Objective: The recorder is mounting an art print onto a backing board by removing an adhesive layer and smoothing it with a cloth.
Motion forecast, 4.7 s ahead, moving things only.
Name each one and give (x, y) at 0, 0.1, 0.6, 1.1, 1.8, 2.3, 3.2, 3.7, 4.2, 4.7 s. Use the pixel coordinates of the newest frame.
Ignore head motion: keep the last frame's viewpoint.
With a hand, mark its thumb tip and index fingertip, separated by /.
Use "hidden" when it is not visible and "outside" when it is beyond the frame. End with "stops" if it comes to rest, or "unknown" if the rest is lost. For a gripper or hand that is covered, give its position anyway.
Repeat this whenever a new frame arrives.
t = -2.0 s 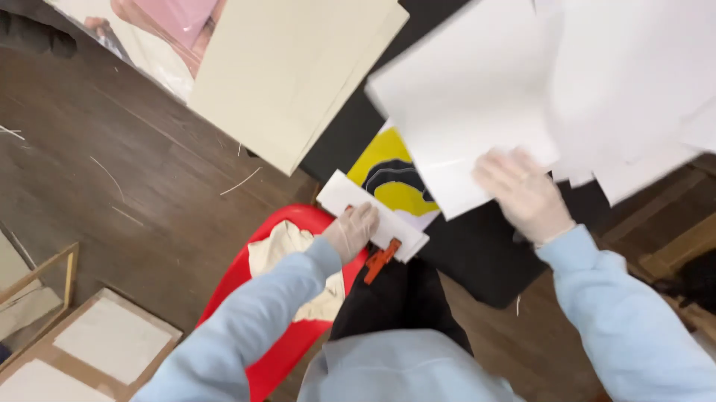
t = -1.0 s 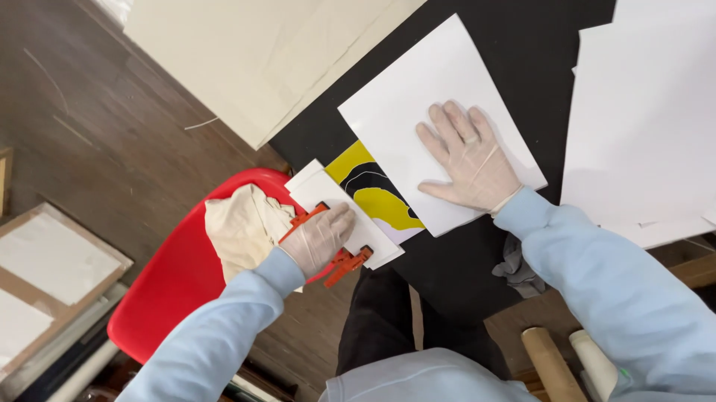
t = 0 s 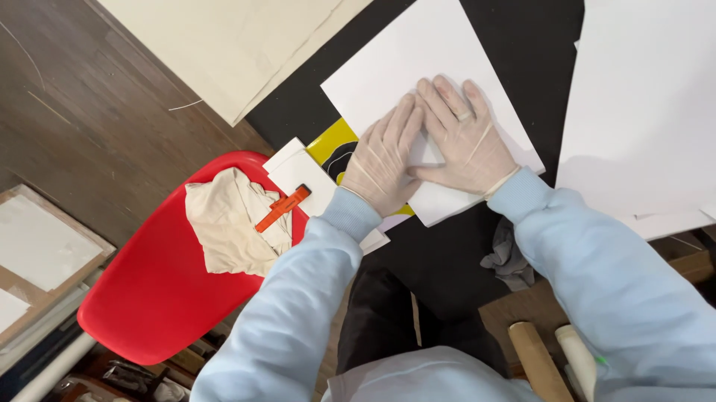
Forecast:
dark grey cloth: (507, 257) (507, 257) (501, 237) (439, 125) (422, 79) (457, 197) (452, 133) (421, 70) (428, 88) (469, 162)
left hand: (415, 178)/(419, 103) (415, 185)/(415, 107) (410, 185)/(417, 117) (410, 182)/(407, 118) (415, 188)/(415, 127) (417, 187)/(413, 124) (420, 187)/(419, 126) (419, 191)/(416, 129) (423, 190)/(424, 129) (415, 192)/(412, 128)
right hand: (409, 173)/(423, 96) (412, 170)/(421, 96) (494, 264)/(502, 239) (449, 155)/(430, 130) (428, 110)/(405, 80) (462, 208)/(444, 189) (461, 161)/(443, 133) (428, 102)/(409, 78) (440, 111)/(421, 82) (473, 200)/(457, 168)

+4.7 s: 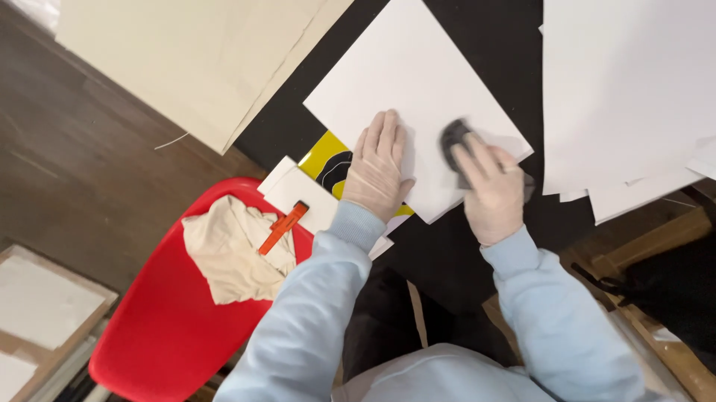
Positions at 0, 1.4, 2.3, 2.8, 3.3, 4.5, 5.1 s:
large white release sheet: (417, 109) (417, 109) (394, 114) (486, 105) (618, 93) (617, 145) (617, 145)
dark grey cloth: (461, 147) (465, 145) (502, 235) stops
folded white paper: (308, 201) (308, 201) (316, 215) (318, 215) (320, 213) (333, 219) (339, 224)
left hand: (413, 186)/(400, 124) (401, 171)/(390, 121) (326, 231)/(315, 229) (328, 228)/(320, 230) (324, 225)/(318, 229) (315, 230)/(309, 225) (303, 247)/(301, 237)
right hand: (473, 183)/(451, 155) (436, 159)/(452, 120) (420, 153)/(480, 71) unknown

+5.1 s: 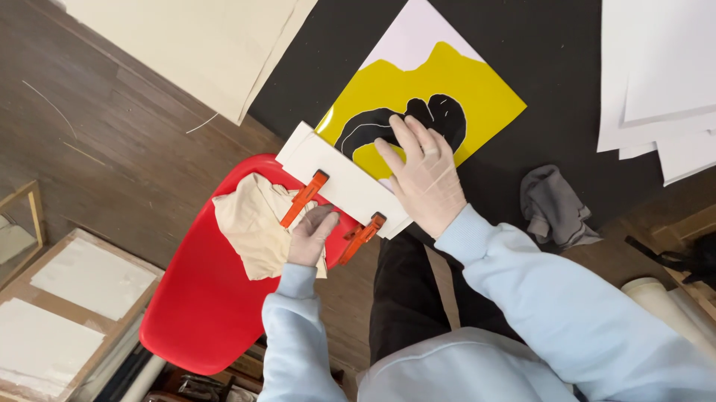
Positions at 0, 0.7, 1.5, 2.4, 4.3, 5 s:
orange spring clamp: (304, 198) (302, 191) (244, 215) outside stops
left hand: (333, 218)/(331, 209) (317, 211)/(295, 183) (255, 227)/(239, 216) (400, 61)/(376, 13) unknown
right hand: (383, 179)/(380, 141) (385, 175)/(385, 133) (382, 177)/(382, 135) (390, 169)/(386, 134) (393, 167)/(390, 132) (389, 183)/(379, 147)

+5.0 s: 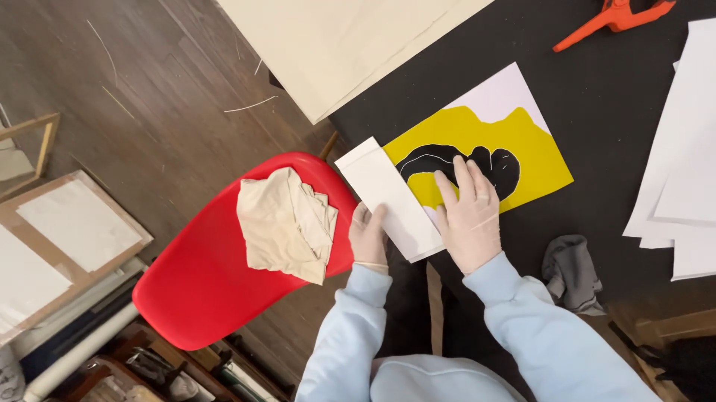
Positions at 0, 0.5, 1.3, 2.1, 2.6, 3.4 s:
yellow art print with black figure: (470, 156) (470, 156) (470, 156) (470, 156) (441, 155) (467, 166)
folded white paper: (389, 201) (383, 207) (342, 218) outside outside (705, 251)
left hand: (383, 207)/(374, 195) (363, 198)/(371, 188) (314, 225)/(318, 210) (518, 232)/(509, 196) (389, 228)/(375, 209) (375, 249)/(384, 233)
right hand: (437, 207)/(440, 172) (441, 208)/(441, 172) (451, 211)/(450, 175) (715, 270)/outside outside (410, 281)/(428, 232)

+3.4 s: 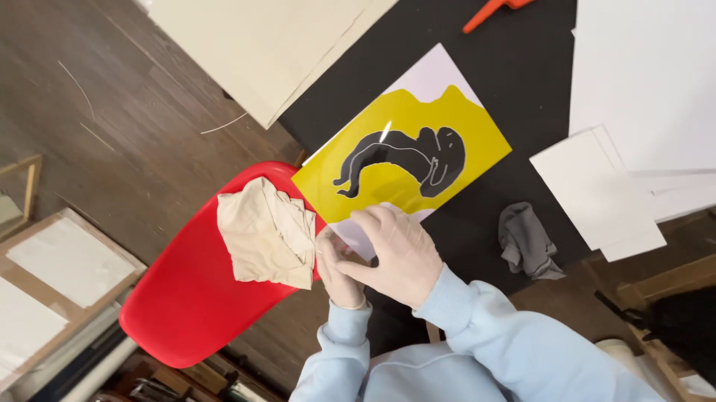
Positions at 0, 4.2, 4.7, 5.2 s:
yellow art print with black figure: (403, 151) (568, 168) (461, 155) (465, 153)
left hand: (326, 243)/(336, 227) (390, 126)/(412, 122) (367, 121)/(392, 126) (351, 198)/(394, 185)
right hand: (346, 264)/(358, 214) (640, 235)/(639, 222) (494, 246)/(493, 220) (453, 247)/(452, 226)

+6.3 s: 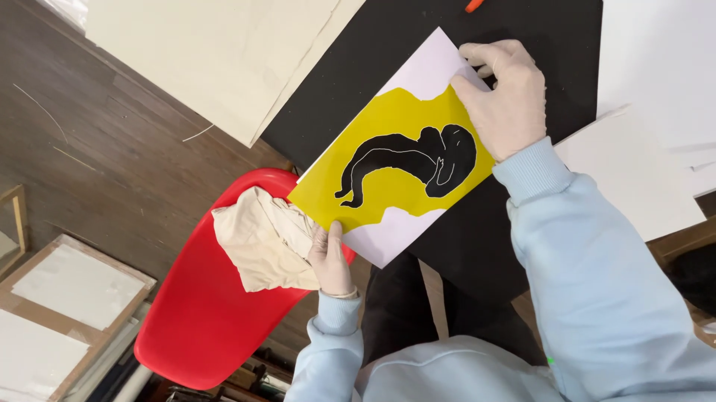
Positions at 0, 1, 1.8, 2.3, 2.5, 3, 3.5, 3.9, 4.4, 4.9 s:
yellow art print with black figure: (401, 154) (395, 152) (405, 147) (402, 150) (399, 149) (399, 149) (398, 149) (401, 149) (395, 156) (358, 159)
dark grey cloth: (537, 226) (537, 226) (539, 227) (488, 103) (473, 88) (469, 77) (451, 55) (458, 49) (466, 40) (449, 49)
left hand: (336, 228)/(336, 215) (334, 209)/(328, 207) (338, 212)/(329, 211) (337, 211)/(330, 210) (336, 210)/(329, 211) (337, 211)/(328, 210) (337, 212)/(329, 212) (338, 213)/(327, 212) (335, 211)/(324, 212) (419, 166)/(404, 126)
right hand: (457, 78)/(466, 51) (459, 91)/(458, 65) (513, 249)/(535, 222) (493, 140)/(471, 108) (476, 124)/(445, 100) (471, 103)/(433, 86) (454, 82)/(420, 61) (466, 89)/(431, 60) (474, 86)/(440, 62) (445, 83)/(411, 62)

